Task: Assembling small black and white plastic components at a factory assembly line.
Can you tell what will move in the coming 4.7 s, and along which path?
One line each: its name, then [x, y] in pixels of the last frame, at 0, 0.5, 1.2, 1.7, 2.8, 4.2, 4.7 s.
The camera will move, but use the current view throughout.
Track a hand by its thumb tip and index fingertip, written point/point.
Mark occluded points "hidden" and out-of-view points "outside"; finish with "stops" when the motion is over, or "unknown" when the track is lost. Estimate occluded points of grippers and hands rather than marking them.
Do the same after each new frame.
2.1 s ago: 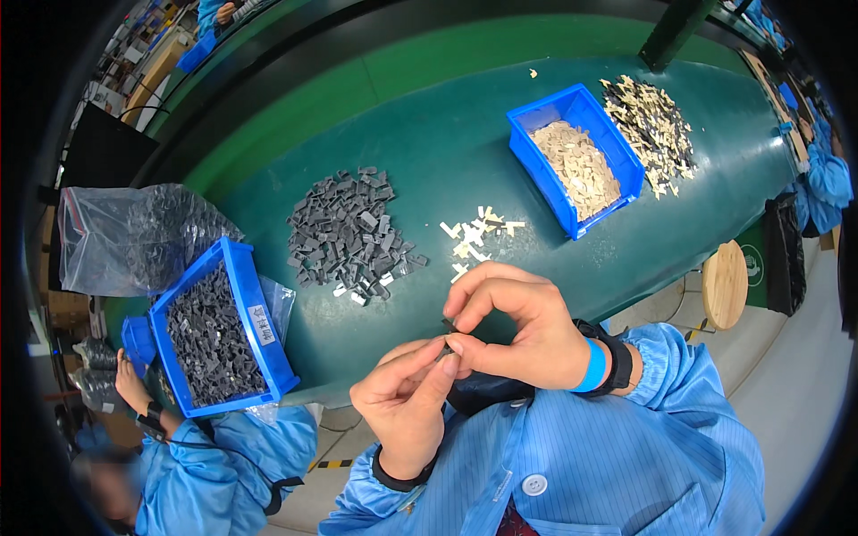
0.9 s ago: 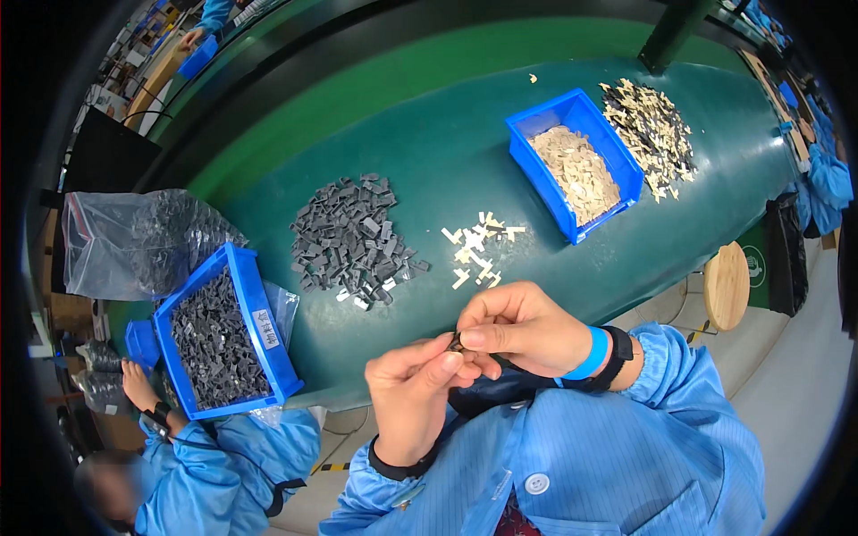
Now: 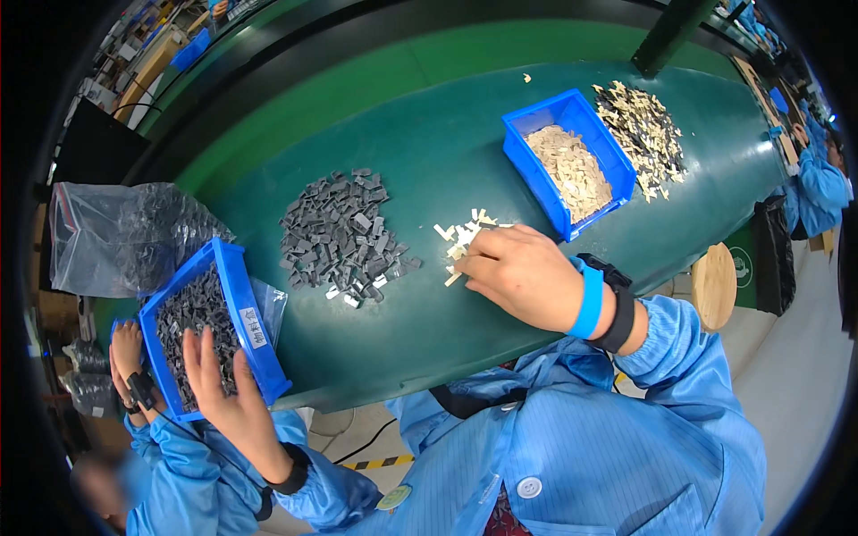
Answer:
small black adhesive strip with cream backing: hidden hidden hidden hidden [454, 336] [425, 343] [469, 351]
left hand: [235, 357]/[207, 330] [428, 338]/[426, 311] [455, 319]/[450, 299] [460, 344]/[470, 328] [446, 344]/[454, 338] [422, 354]/[410, 349] [461, 368]/[463, 367]
right hand: [478, 280]/[479, 273] [461, 277]/[459, 264] [463, 304]/[463, 294] [477, 335]/[476, 324] [476, 339]/[464, 330] [610, 165]/[612, 163] [492, 345]/[484, 336]

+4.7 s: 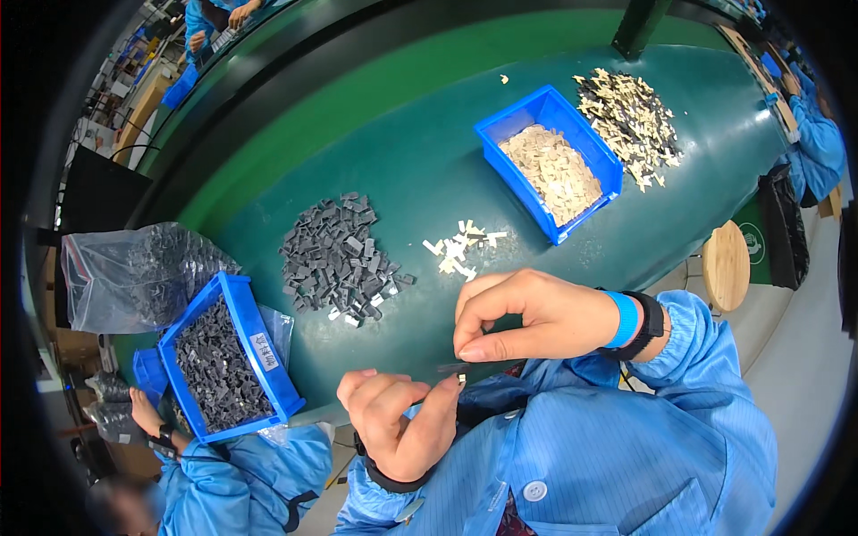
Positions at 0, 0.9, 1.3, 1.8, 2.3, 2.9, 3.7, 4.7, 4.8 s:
small black adhesive strip with cream backing: [453, 367] [473, 279] [454, 332] [449, 349] [462, 331] [453, 332] [454, 341] hidden hidden
small black plastic plate: hidden hidden [420, 350] [461, 370] [424, 352] [443, 350] [447, 356] stops
left hand: [451, 382]/[448, 382] [400, 289]/[398, 276] [423, 369]/[426, 352] [442, 387]/[465, 362] [422, 369]/[417, 337] [447, 368]/[432, 343] [450, 374]/[433, 349] [449, 380]/[440, 352] [449, 379]/[441, 351]
right hand: [474, 361]/[469, 351] [490, 289]/[492, 279] [468, 372]/[466, 335] [466, 390]/[453, 348] [468, 359]/[464, 341] [464, 347]/[461, 343] [464, 358]/[471, 348] [466, 357]/[463, 358] [467, 355]/[462, 356]

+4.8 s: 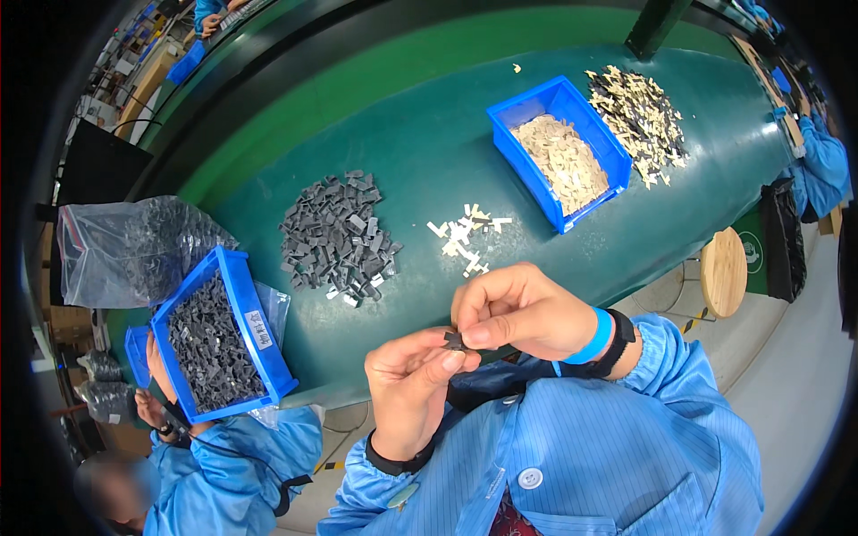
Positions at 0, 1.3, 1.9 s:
small black plastic plate: [454, 342] [218, 374] hidden
left hand: [451, 362]/[444, 333] [234, 381]/[210, 365] [437, 351]/[423, 311]
right hand: [472, 337]/[466, 338] [507, 270]/[502, 262] [479, 281]/[470, 267]

